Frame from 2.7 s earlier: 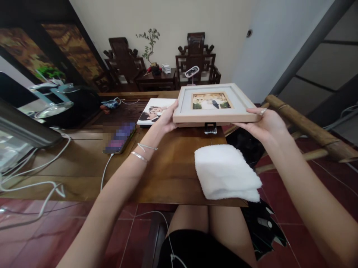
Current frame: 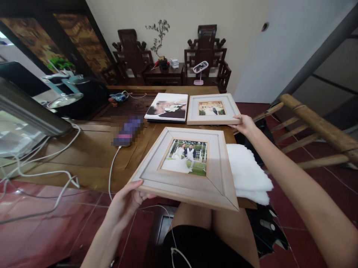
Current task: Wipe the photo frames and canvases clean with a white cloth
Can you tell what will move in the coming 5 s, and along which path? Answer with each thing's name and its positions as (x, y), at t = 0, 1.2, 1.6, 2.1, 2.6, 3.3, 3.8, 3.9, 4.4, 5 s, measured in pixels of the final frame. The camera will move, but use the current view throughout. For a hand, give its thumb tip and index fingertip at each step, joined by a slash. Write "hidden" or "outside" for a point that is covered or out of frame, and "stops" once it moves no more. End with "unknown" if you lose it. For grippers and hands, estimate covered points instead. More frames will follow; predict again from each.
wooden frame with green garden wedding photo: (186, 157) (180, 156) (176, 156) (194, 153) (197, 151) stops
white cloth: (245, 173) (242, 166) (247, 163) (271, 138) (228, 147) (229, 146) (220, 121) (205, 119) (211, 125) (242, 159)
left hand: (146, 184)/(147, 177) (136, 184)/(136, 178) (134, 185)/(135, 178) (160, 176)/(162, 174) (170, 177)/(168, 173) (171, 153)/(182, 142) (171, 151)/(182, 140) (171, 150)/(181, 139) (170, 151)/(181, 142) (171, 148)/(180, 142)
right hand: (234, 119)/(237, 114) (233, 198)/(228, 193) (243, 170)/(241, 171) (262, 150)/(269, 138) (245, 164)/(225, 160) (241, 161)/(224, 157) (228, 134)/(208, 129) (209, 128)/(193, 127) (212, 132)/(200, 132) (243, 172)/(222, 168)

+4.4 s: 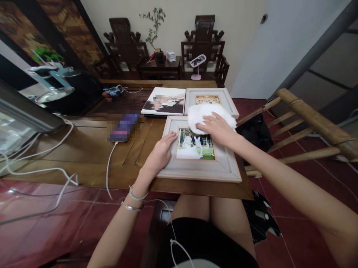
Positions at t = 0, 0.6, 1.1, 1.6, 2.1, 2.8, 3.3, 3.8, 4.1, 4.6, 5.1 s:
white cloth: (210, 119) (240, 152) (227, 121) (242, 164) (224, 119) (225, 169) (214, 123) (220, 167) (217, 126) (219, 150) (208, 124)
left hand: (168, 146)/(179, 137) (170, 143)/(179, 137) (171, 143)/(180, 133) (175, 143)/(180, 133) (178, 141)/(182, 132) (177, 140)/(181, 132) stops
right hand: (211, 126)/(199, 127) (242, 166)/(221, 162) (224, 132)/(213, 127) (243, 183)/(220, 174) (225, 133)/(213, 124) (220, 186)/(202, 179) (218, 133)/(200, 130) (230, 186)/(198, 178) (221, 139)/(203, 132) (221, 164)/(200, 162) (213, 138)/(192, 133)

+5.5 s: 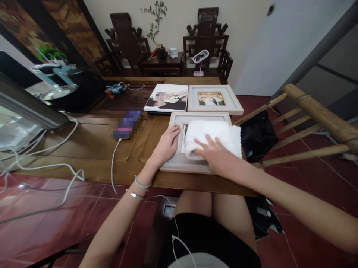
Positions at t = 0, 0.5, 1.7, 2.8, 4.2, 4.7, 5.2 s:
white cloth: (212, 140) (200, 134) (219, 151) (244, 124) (247, 135) (244, 130) (246, 139)
right hand: (215, 154)/(194, 151) (194, 147)/(183, 147) (208, 167)/(200, 167) (236, 134)/(226, 133) (244, 148)/(229, 149) (243, 142)/(226, 142) (244, 153)/(227, 151)

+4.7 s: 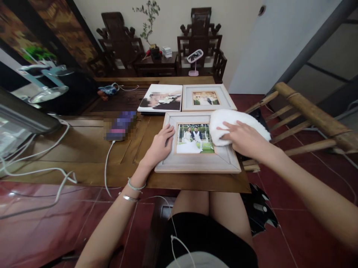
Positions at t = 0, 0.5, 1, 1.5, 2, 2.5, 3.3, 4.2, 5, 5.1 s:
white cloth: (237, 128) (240, 136) (227, 128) (214, 124) (211, 150) (209, 115) (206, 113) (195, 131) (190, 152) (195, 152)
left hand: (173, 137)/(178, 131) (172, 137)/(178, 130) (172, 137)/(178, 131) (172, 137)/(177, 131) (173, 137)/(178, 131) (172, 137)/(177, 131) (173, 136)/(177, 130) (172, 133)/(176, 125) (169, 129)/(177, 127) (171, 130)/(178, 128)
right hand: (236, 140)/(221, 140) (238, 151)/(221, 150) (248, 141)/(221, 138) (212, 137)/(200, 136) (214, 167)/(193, 163) (211, 128)/(195, 127) (206, 127)/(190, 122) (189, 145)/(180, 144) (178, 172)/(173, 170) (184, 172)/(180, 171)

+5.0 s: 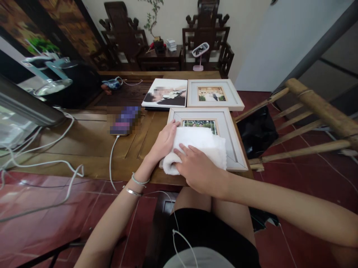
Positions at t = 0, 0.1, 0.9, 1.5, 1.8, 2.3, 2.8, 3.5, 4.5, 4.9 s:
white cloth: (196, 149) (200, 150) (192, 155) (224, 156) (206, 154) (256, 145) (188, 103) (237, 110) (242, 126) (252, 163)
left hand: (175, 126)/(182, 124) (176, 127)/(183, 124) (173, 126)/(182, 123) (183, 135)/(184, 124) (180, 134)/(183, 125) (181, 136)/(183, 129) (183, 136)/(187, 130) (181, 135)/(185, 127) stops
right hand: (183, 169)/(178, 167) (190, 169)/(184, 168) (176, 176)/(175, 174) (210, 172)/(206, 178) (195, 175)/(192, 175) (246, 160)/(236, 162) (185, 115)/(179, 117) (230, 120)/(220, 122) (240, 140)/(224, 139) (247, 183)/(226, 175)

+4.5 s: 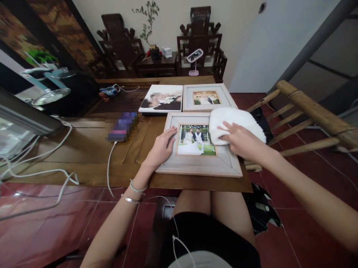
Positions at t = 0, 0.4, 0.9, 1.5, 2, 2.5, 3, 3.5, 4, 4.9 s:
white cloth: (235, 127) (246, 163) (227, 115) (224, 156) (216, 124) (213, 141) (212, 131) (202, 137) (194, 128) (212, 150)
left hand: (176, 138)/(180, 131) (175, 139)/(180, 131) (176, 138)/(179, 130) (177, 138)/(180, 129) (177, 138)/(179, 129) (178, 138)/(180, 129) (178, 138)/(180, 129) (177, 135)/(180, 127) (171, 133)/(174, 119) (174, 135)/(178, 130)
right hand: (234, 141)/(219, 140) (243, 183)/(222, 176) (223, 127)/(212, 122) (226, 172)/(203, 167) (215, 138)/(202, 135) (213, 157)/(194, 151) (210, 146)/(195, 144) (200, 154)/(186, 151) (178, 146)/(176, 146) (198, 169)/(193, 170)

